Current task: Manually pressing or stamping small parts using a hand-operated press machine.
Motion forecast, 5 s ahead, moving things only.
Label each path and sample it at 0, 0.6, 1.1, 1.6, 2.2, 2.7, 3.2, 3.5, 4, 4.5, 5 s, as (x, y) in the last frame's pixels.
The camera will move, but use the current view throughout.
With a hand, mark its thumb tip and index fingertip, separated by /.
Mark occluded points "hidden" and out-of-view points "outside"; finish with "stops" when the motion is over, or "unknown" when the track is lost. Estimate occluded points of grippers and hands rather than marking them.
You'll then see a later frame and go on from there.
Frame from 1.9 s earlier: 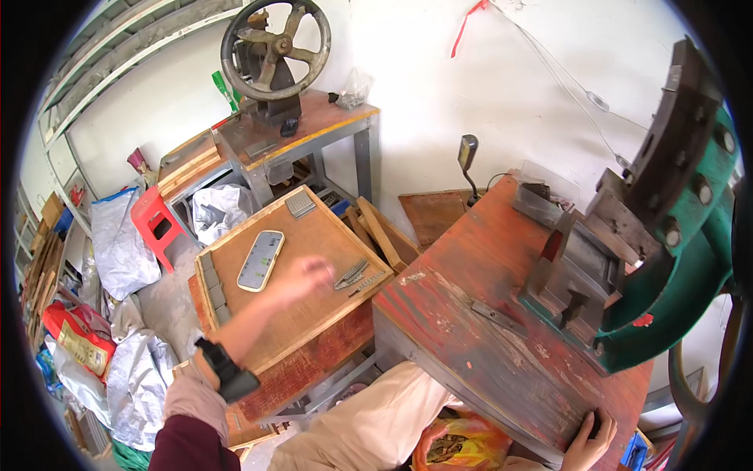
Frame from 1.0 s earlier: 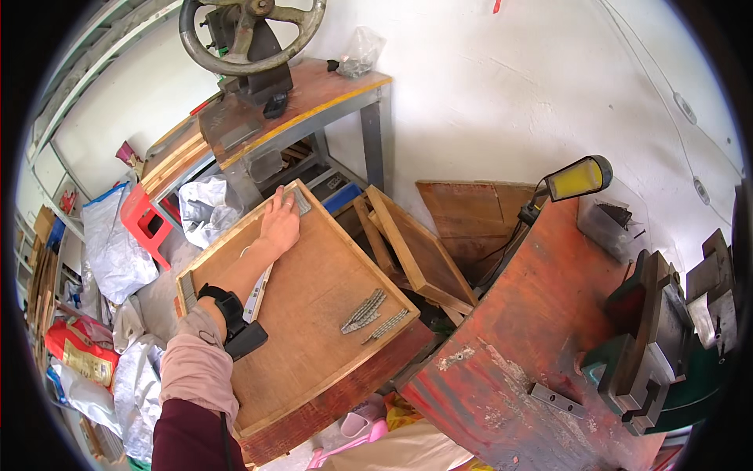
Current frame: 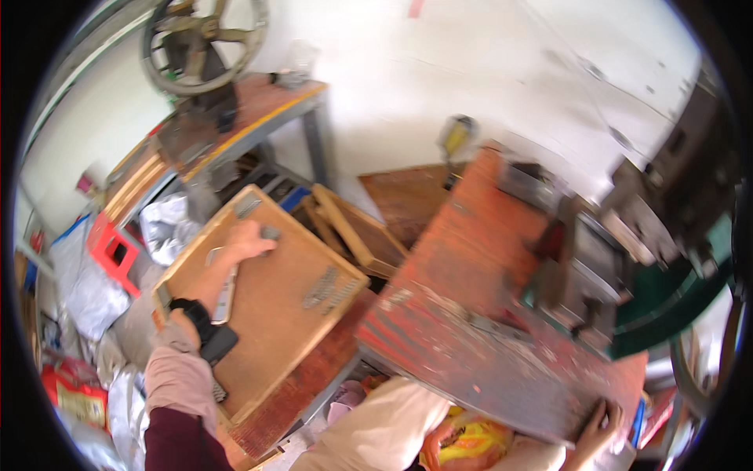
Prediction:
stack of gray metal link strips: (269, 233) (524, 402) (560, 401) (561, 396) (562, 395) (562, 395) (563, 394) (563, 396) (562, 394) (556, 398) (580, 391)
left hand: (267, 246)/(259, 238) (473, 399)/(495, 356) (496, 407)/(536, 352) (498, 406)/(536, 350) (496, 406)/(532, 346) (495, 406)/(531, 347) (494, 407)/(532, 349) (496, 409)/(534, 352) (496, 407)/(533, 352) (500, 404)/(533, 354) (527, 385)/(570, 333)
right hand: (602, 401)/(606, 400) (582, 404)/(595, 396) (519, 409)/(548, 371) (523, 412)/(553, 371) (525, 410)/(555, 371) (525, 411)/(554, 370) (529, 412)/(555, 370) (529, 414)/(556, 371) (528, 412)/(557, 371) (522, 409)/(547, 373) (547, 394)/(591, 347)

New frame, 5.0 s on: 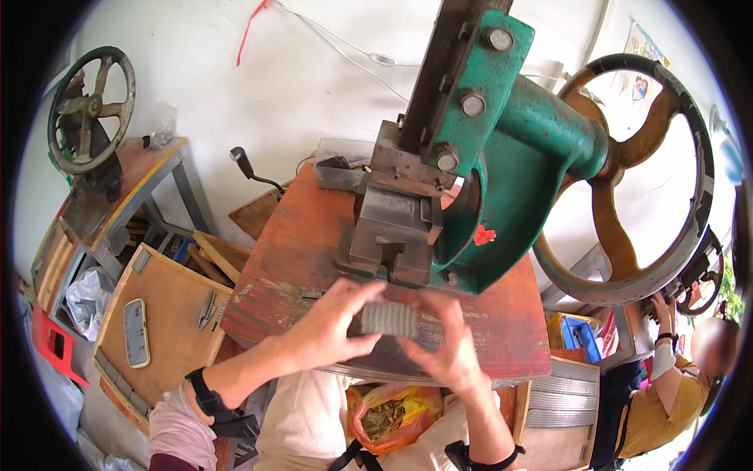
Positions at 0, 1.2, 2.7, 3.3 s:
stack of gray metal link strips: (388, 319) (392, 202) stops
flat steel bar with two holes: (313, 293) (351, 284) (397, 215) (384, 210)
left hand: (372, 335)/(380, 277) (332, 287)/(335, 271) (383, 218)/(369, 193) (389, 211)/(354, 196)
right hand: (401, 340)/(422, 286) (408, 211)/(442, 181) (671, 96)/(681, 114) unknown

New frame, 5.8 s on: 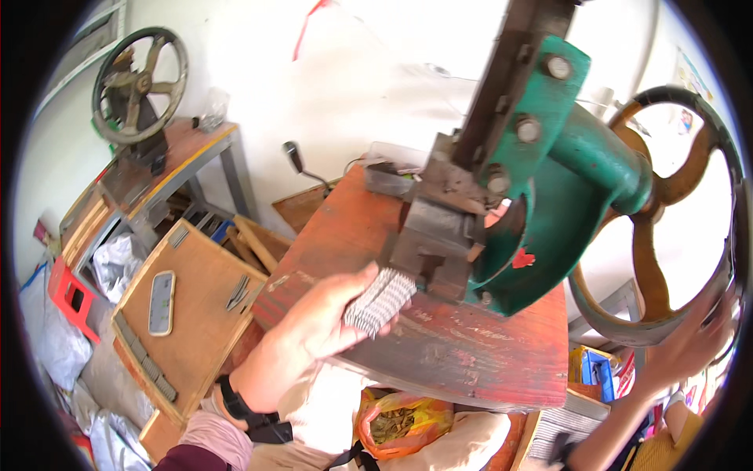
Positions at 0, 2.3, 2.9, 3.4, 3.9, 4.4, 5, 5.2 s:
stack of gray metal link strips: (379, 301) (399, 408) (392, 421) hidden hidden hidden hidden hidden
bunch of curved metal link strips: (238, 292) (238, 292) (238, 292) (238, 292) (243, 294) (241, 289) (255, 286) (257, 288)
left hand: (369, 264)/(400, 284) (388, 381)/(420, 389) (397, 423)/(396, 419) (233, 286)/(231, 286) (245, 290)/(244, 283) (243, 300)/(243, 286) (257, 298)/(257, 283) (257, 299)/(255, 282)
right hand: (699, 293)/(713, 293) (512, 349)/(531, 338) (519, 351)/(535, 338) (516, 346)/(533, 341) stops

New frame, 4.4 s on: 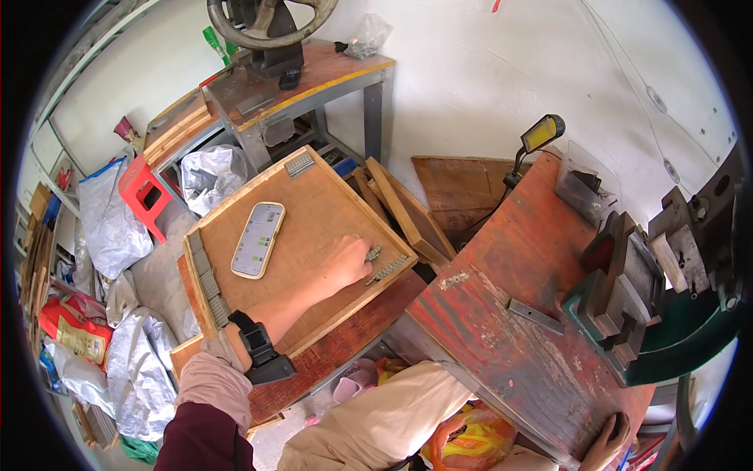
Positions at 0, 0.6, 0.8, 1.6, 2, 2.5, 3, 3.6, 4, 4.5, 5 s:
bunch of curved metal link strips: (372, 254) (389, 256) (392, 259) (334, 258) (514, 362) (557, 395) (549, 390) (544, 388) (536, 389) stops
left hand: (367, 266)/(369, 249) (385, 268)/(388, 250) (384, 269)/(386, 248) (337, 258)/(336, 245) (485, 371)/(506, 338) (529, 405)/(563, 372) (524, 406)/(560, 377) (520, 402)/(558, 368) (507, 406)/(555, 362) (498, 394)/(543, 339) (500, 395)/(542, 339)
right hand: (617, 414)/(620, 414) (616, 415)/(620, 414) (616, 414)/(619, 413) (611, 419)/(618, 415) (600, 422)/(615, 413) (556, 406)/(587, 376) (608, 413)/(602, 384) (598, 402)/(584, 378) (530, 411)/(570, 373) (522, 409)/(559, 377) unknown

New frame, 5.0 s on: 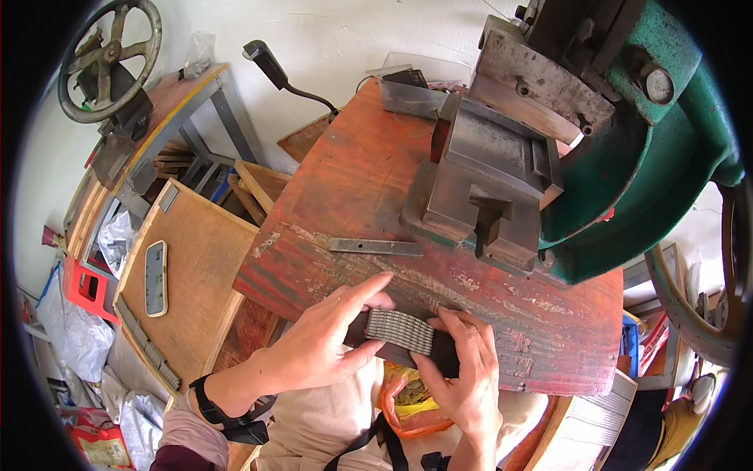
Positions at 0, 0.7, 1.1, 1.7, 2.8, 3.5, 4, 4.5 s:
bunch of curved metal link strips: (399, 330) (401, 330) (400, 331) (400, 330) (478, 242) (492, 137) (500, 139) (497, 132)
flat steel bar with two holes: (375, 246) (375, 246) (375, 246) (375, 246) (375, 246) (375, 246) (461, 199) (489, 149)
left hand: (377, 349)/(387, 272) (377, 349)/(386, 272) (378, 349)/(385, 272) (378, 349)/(387, 274) (433, 260)/(429, 135) (380, 211)/(380, 179) (418, 207)/(425, 182) (464, 146)/(455, 114)

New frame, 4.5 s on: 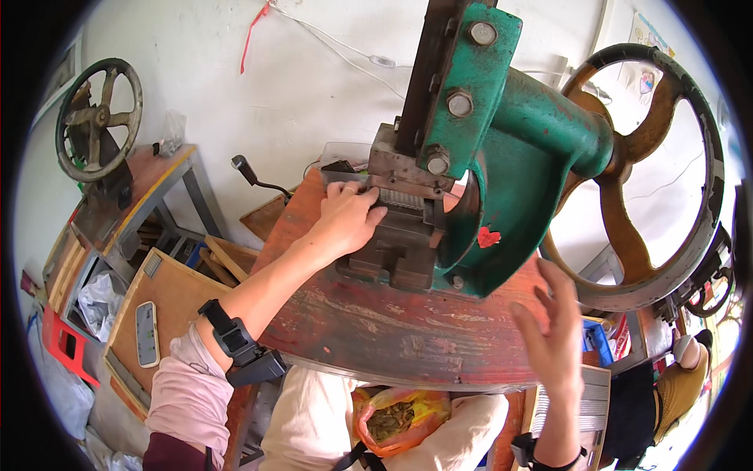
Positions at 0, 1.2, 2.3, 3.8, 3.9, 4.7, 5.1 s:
single curved metal link strip: hidden hidden hidden hidden hidden (278, 279) (286, 381)
left hand: (378, 214)/(370, 191) (386, 219)/(378, 197) (385, 219)/(377, 196) (367, 188)/(371, 180) (367, 187)/(371, 178) (250, 261)/(253, 256) (248, 367)/(253, 351)
right hand: (516, 308)/(541, 260) (448, 270)/(466, 243) (402, 217)/(432, 194) (403, 216)/(422, 203) (404, 215)/(422, 202) (352, 337)/(375, 295) (306, 398)/(306, 375)

